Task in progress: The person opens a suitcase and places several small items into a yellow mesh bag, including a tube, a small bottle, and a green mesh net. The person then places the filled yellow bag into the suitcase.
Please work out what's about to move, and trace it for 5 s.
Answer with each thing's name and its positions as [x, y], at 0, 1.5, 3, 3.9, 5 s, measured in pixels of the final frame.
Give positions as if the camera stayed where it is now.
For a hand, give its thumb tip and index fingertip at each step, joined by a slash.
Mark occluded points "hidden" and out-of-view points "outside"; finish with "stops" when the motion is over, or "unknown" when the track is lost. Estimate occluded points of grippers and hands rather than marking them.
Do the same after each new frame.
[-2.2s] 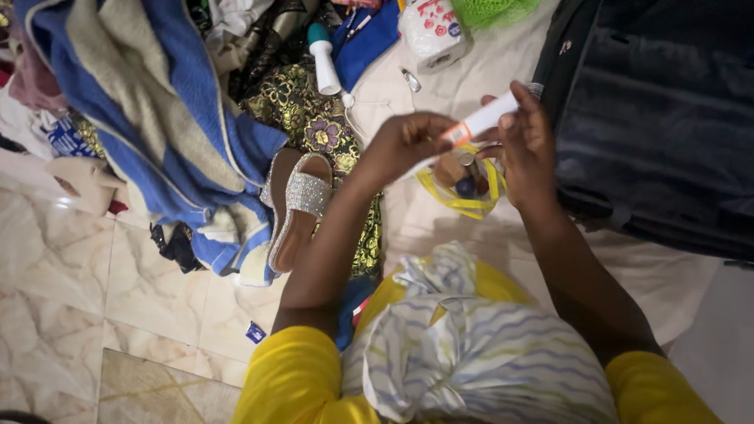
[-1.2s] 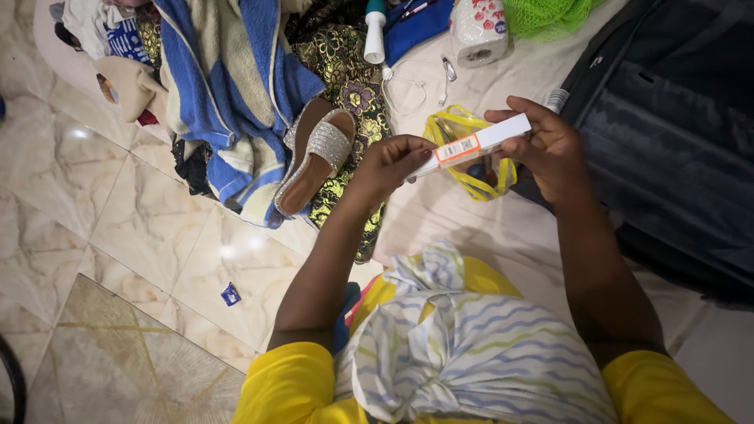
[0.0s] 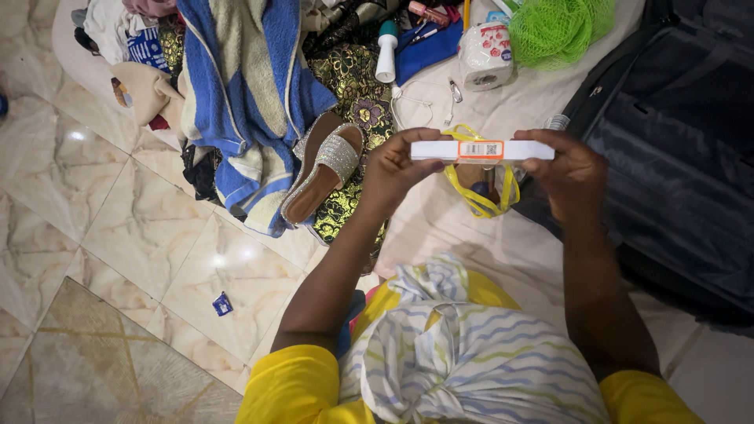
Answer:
slim white box with orange label: [482, 150] [478, 158] [449, 184] [488, 175] [463, 157]
left hand: [438, 162]/[436, 133] [426, 163]/[424, 127] [409, 184]/[411, 170] [467, 168]/[463, 154] [456, 105]/[441, 104]
right hand: [526, 163]/[531, 138] [517, 186]/[521, 149] [465, 212]/[470, 190] [488, 197]/[495, 181] [496, 179]/[500, 170]

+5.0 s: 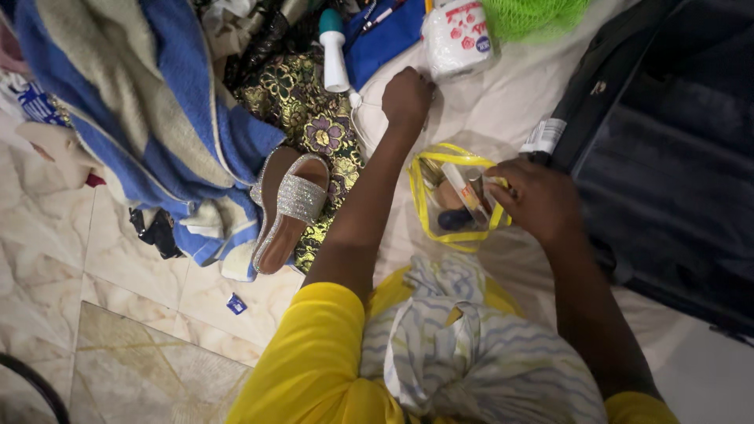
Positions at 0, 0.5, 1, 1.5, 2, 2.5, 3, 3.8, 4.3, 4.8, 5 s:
clear pouch with yellow trim: [457, 197] [459, 192] [462, 189] [429, 163] [423, 182] [432, 178] [418, 171] [396, 195] [405, 177] [397, 188] [397, 188]
white bottle with teal cap: [333, 52] [333, 52] [333, 52] [333, 52] [333, 52] [333, 52] [337, 35] [400, 195] stops
left hand: [432, 84]/[415, 83] [432, 80]/[414, 81] [439, 164]/[413, 144] [394, 157]/[379, 142] [399, 187]/[376, 163] [365, 135]/[356, 130] [352, 66]/[325, 50] [372, 139]/[375, 119] [384, 144]/[378, 148] [387, 161]/[379, 163] [386, 166]/[375, 169]
right hand: [487, 186]/[490, 174] [506, 175]/[492, 158] [503, 174]/[489, 159] [490, 181]/[478, 169] [449, 220]/[443, 192] [461, 216]/[462, 202] [450, 217]/[456, 201] [416, 245]/[426, 203] [425, 218]/[424, 204] [431, 224]/[417, 204] [425, 220]/[408, 201]

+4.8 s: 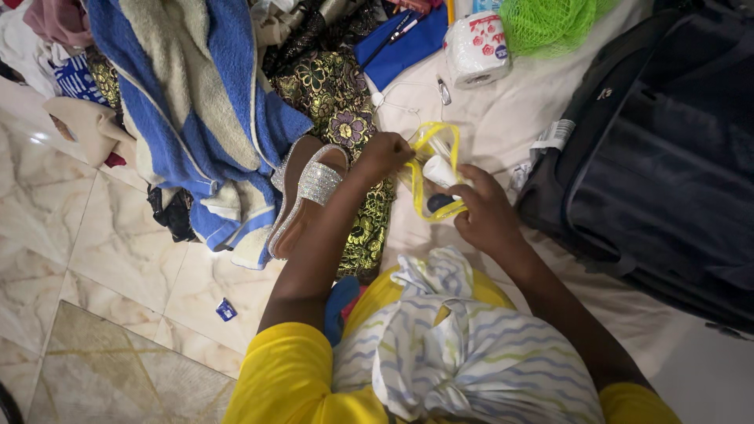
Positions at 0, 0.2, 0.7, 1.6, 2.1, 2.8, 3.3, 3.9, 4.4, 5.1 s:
clear pouch with yellow trim: [435, 172] [433, 173] [436, 168] [438, 167] [458, 183] [440, 169] [444, 172] [433, 178] stops
small light blue packet: [485, 6] [485, 6] [485, 6] [485, 6] [457, 51] [422, 109] [449, 166] [435, 161] stops
green mesh net: [554, 24] [554, 24] [554, 24] [554, 24] [554, 24] [554, 24] [554, 24] [545, 13] outside [662, 79]
left hand: [416, 154]/[407, 156] [412, 160]/[401, 162] [406, 167]/[395, 177] [466, 34]/[455, 36] [484, 20]/[475, 11] [415, 121]/[410, 99] [437, 159]/[436, 158] [463, 120]/[458, 118] [452, 106]/[450, 102] [575, 140]/[581, 43]
right hand: [463, 212]/[451, 190] [457, 206]/[443, 186] [479, 194]/[477, 188] [476, 212]/[470, 204] [475, 216]/[467, 200] [465, 217]/[456, 202] [466, 218]/[458, 209] [546, 25]/[587, 4] outside outside

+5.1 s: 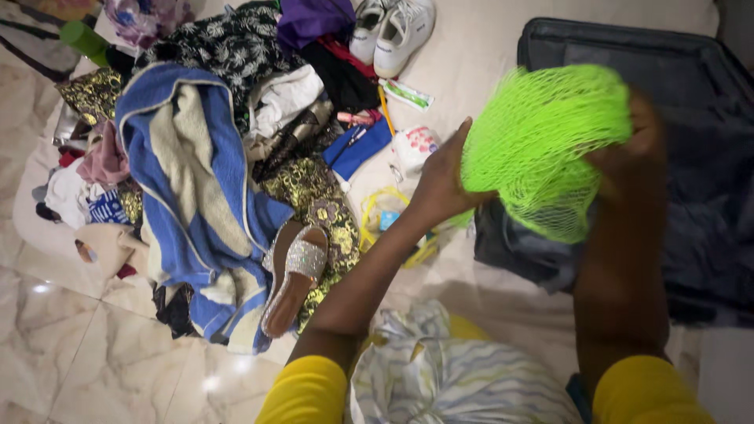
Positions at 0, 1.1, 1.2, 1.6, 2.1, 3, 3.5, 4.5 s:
green mesh net: [545, 144] [373, 167] [384, 165] [459, 132] [486, 133] [539, 155] [545, 164] [501, 189]
left hand: [488, 192]/[465, 126] [272, 157]/[256, 133] [272, 161]/[253, 139] [370, 164]/[322, 106] [385, 151]/[373, 109] [480, 211]/[463, 139] [382, 144]/[383, 120] [328, 164]/[323, 157]
right hand: [590, 143]/[593, 101] [524, 170]/[521, 161] [541, 150]/[539, 145] [618, 109]/[642, 69] [678, 112]/[680, 85] [626, 110]/[630, 98] [674, 192]/[719, 162] [625, 194]/[619, 184]

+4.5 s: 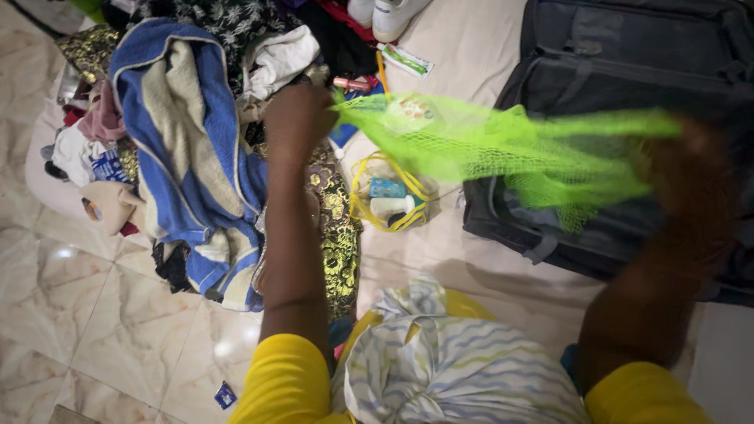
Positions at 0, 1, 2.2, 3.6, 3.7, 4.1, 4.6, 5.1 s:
green mesh net: [507, 147] [538, 87] [427, 56] [404, 124] [400, 124] [292, 149] [285, 177] [307, 200]
left hand: [336, 112]/[331, 106] [492, 102]/[509, 112] outside [189, 88]/[139, 53] [192, 94]/[156, 68] [48, 146]/[42, 146] [139, 172]/[132, 177] [345, 176]/[346, 159]
right hand: [631, 141]/[626, 134] [503, 163]/[500, 138] [596, 67]/[543, 36] [631, 89]/[624, 69] [610, 102]/[610, 76] [508, 53]/[511, 47] [400, 61]/[397, 53] [371, 143]/[386, 149]

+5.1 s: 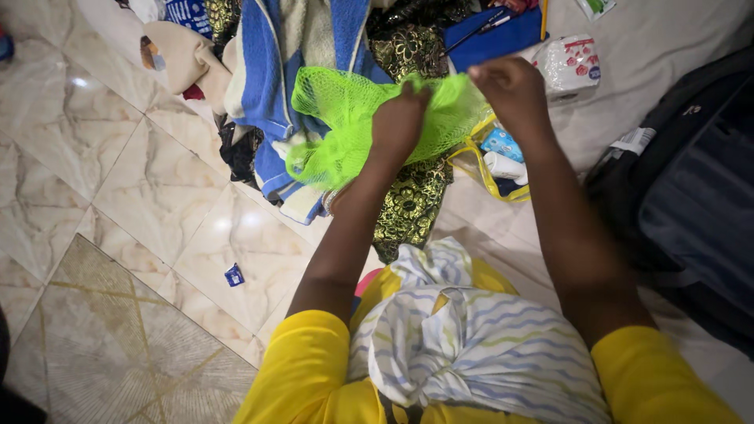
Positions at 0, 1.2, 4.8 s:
green mesh net: [371, 124] [370, 139] [460, 60]
left hand: [419, 107]/[426, 87] [449, 145]/[438, 134] unknown
right hand: [471, 77]/[483, 89] [461, 146]/[470, 131] [677, 54]/[683, 26]

